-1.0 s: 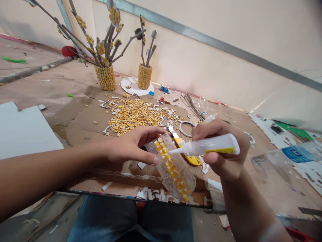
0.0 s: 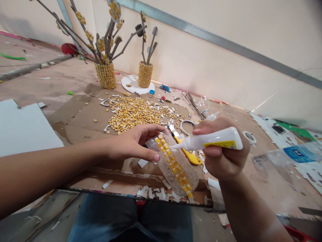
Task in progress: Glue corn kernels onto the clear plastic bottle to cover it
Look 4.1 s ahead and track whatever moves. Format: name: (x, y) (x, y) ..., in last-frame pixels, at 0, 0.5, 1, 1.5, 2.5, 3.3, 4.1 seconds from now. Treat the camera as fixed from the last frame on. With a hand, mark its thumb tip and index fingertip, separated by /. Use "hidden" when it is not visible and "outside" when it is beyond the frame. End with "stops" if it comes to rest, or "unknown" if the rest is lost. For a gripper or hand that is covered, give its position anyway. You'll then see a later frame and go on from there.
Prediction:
white glue bottle with yellow label: (212, 141) (215, 143) (217, 143) (216, 142) (221, 146) (222, 139) (224, 145)
left hand: (164, 162)/(173, 138) (164, 161)/(173, 137) (163, 159)/(171, 132) (163, 161)/(173, 134) (161, 158)/(171, 133) (160, 159)/(172, 132) (161, 156)/(170, 130)
right hand: (203, 150)/(194, 134) (203, 153)/(196, 134) (206, 154)/(199, 135) (207, 153)/(197, 135) (214, 159)/(200, 141) (215, 151)/(205, 132) (220, 157)/(203, 139)

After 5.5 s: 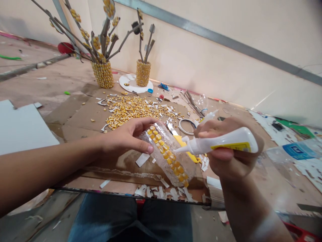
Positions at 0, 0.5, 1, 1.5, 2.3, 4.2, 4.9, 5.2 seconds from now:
clear plastic bottle with rows of corn kernels: (168, 154) (167, 151) (166, 148) (166, 146) (165, 143) (165, 142) (165, 141) (165, 139)
white glue bottle with yellow label: (222, 143) (226, 144) (230, 143) (231, 144) (235, 143) (225, 134) (229, 130) (219, 119)
left hand: (157, 153)/(167, 129) (156, 149)/(166, 125) (154, 147)/(165, 123) (153, 144)/(165, 122) (152, 139)/(164, 120) (155, 142)/(160, 124) (153, 140)/(159, 120) (155, 139)/(160, 119)
right hand: (211, 153)/(203, 135) (216, 153)/(204, 138) (220, 155)/(205, 138) (221, 155)/(205, 137) (224, 153)/(210, 141) (214, 142)/(208, 129) (221, 135)/(213, 129) (210, 127)/(202, 120)

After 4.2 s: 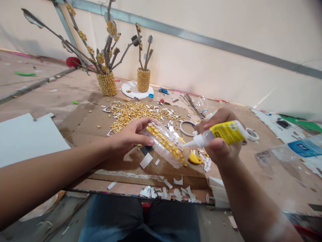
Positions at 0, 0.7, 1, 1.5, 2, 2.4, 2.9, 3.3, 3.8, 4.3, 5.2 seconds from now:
clear plastic bottle with rows of corn kernels: (167, 144) (166, 143) (165, 141) (166, 142) (166, 142) (166, 142) (164, 140) (165, 139) (164, 139) (157, 132) (158, 157)
white glue bottle with yellow label: (220, 134) (225, 130) (217, 120) (216, 124) (216, 126) (217, 127) (219, 128) (222, 129) (225, 127) (219, 113) (194, 125)
left hand: (157, 144)/(161, 127) (155, 143)/(160, 124) (156, 141)/(161, 122) (156, 142)/(161, 124) (155, 143)/(161, 125) (154, 141)/(160, 124) (154, 140)/(161, 123) (152, 139)/(159, 124) (151, 136)/(159, 121) (143, 128)/(155, 116) (151, 151)/(153, 139)
right hand: (209, 143)/(205, 131) (215, 136)/(209, 130) (205, 129)/(198, 123) (213, 131)/(199, 123) (211, 134)/(198, 127) (212, 134)/(198, 129) (215, 135)/(202, 130) (217, 136)/(204, 130) (219, 135)/(204, 125) (212, 110)/(207, 115) (188, 128)/(189, 125)

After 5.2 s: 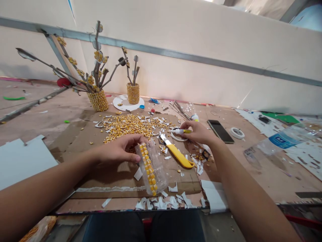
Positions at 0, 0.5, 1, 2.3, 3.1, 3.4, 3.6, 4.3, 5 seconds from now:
clear plastic bottle with rows of corn kernels: (152, 167) (154, 155) (154, 157) (152, 164) (150, 164) stops
yellow utility knife: (176, 152) (176, 152) (176, 152) (176, 152) (176, 152) (176, 152) (177, 154) (175, 138) (171, 139)
left hand: (143, 162)/(146, 149) (146, 152)/(148, 145) (143, 149)/(152, 141) (142, 149)/(150, 143) (140, 142)/(145, 139) (132, 132)/(132, 133) (127, 136)/(127, 138) (132, 133)/(134, 136) (133, 131)/(135, 132)
right hand: (180, 134)/(181, 131) (180, 134)/(180, 129) (179, 133)/(179, 126) (155, 161)/(151, 143) (159, 162)/(152, 142) (160, 149)/(157, 139) (169, 146)/(175, 144) (169, 138)/(171, 137) (167, 138)/(167, 136)

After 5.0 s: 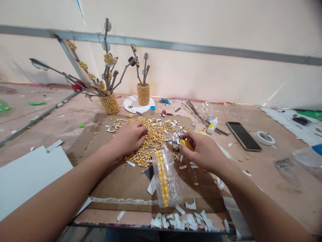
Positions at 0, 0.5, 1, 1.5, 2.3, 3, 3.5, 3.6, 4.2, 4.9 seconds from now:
yellow utility knife: (187, 145) (185, 145) (185, 145) (188, 138) (185, 153) (180, 158) (179, 159) (179, 158) (179, 158) (185, 146)
single yellow corn kernel: hidden hidden hidden (152, 132) (160, 144) (157, 147) (158, 148) (158, 148) (157, 149) (156, 150)
left hand: (145, 135)/(146, 135) (147, 135)/(148, 136) (147, 136)/(146, 138) (154, 132)/(150, 129) (162, 145)/(160, 144) (160, 148)/(158, 145) (161, 150)/(158, 146) (162, 151)/(158, 146) (161, 151)/(157, 149) (159, 152)/(154, 150)
right hand: (182, 145)/(182, 142) (181, 146)/(181, 142) (181, 145)/(180, 141) (183, 140)/(181, 132) (175, 157)/(175, 150) (171, 163)/(172, 153) (170, 163)/(171, 155) (171, 163)/(171, 154) (169, 163)/(170, 157) (178, 147)/(178, 144)

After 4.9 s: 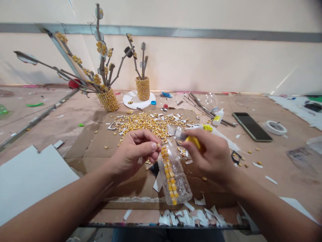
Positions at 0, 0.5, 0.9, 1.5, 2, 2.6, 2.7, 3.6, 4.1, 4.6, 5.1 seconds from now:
clear plastic bottle with rows of corn kernels: (174, 175) (174, 175) (174, 175) (175, 175) (175, 174) (175, 174) (175, 175) (171, 175) (171, 175) (123, 181) (153, 192)
yellow utility knife: (191, 140) (189, 154) (190, 147) (184, 139) (182, 139) (181, 139) (180, 138) (191, 133) (181, 149) (182, 144) (183, 147)
single yellow corn kernel: (159, 146) (170, 147) (172, 145) (170, 145) hidden hidden hidden hidden hidden hidden hidden
left hand: (164, 147)/(157, 146) (175, 150)/(170, 147) (177, 146)/(174, 145) (164, 157)/(170, 148) (164, 155)/(170, 150) (164, 155)/(170, 149) (164, 155)/(170, 148) (135, 119)/(135, 112) (138, 119)/(137, 121) (130, 164)/(135, 150) (144, 160)/(131, 162)
right hand: (184, 141)/(183, 138) (177, 157)/(171, 153) (176, 147)/(176, 147) (173, 145)/(171, 147) (167, 146)/(170, 143) (167, 146)/(170, 143) (167, 145)/(169, 143) (178, 136)/(180, 138) (160, 160)/(163, 143) (165, 148)/(168, 142) (165, 154)/(161, 148)

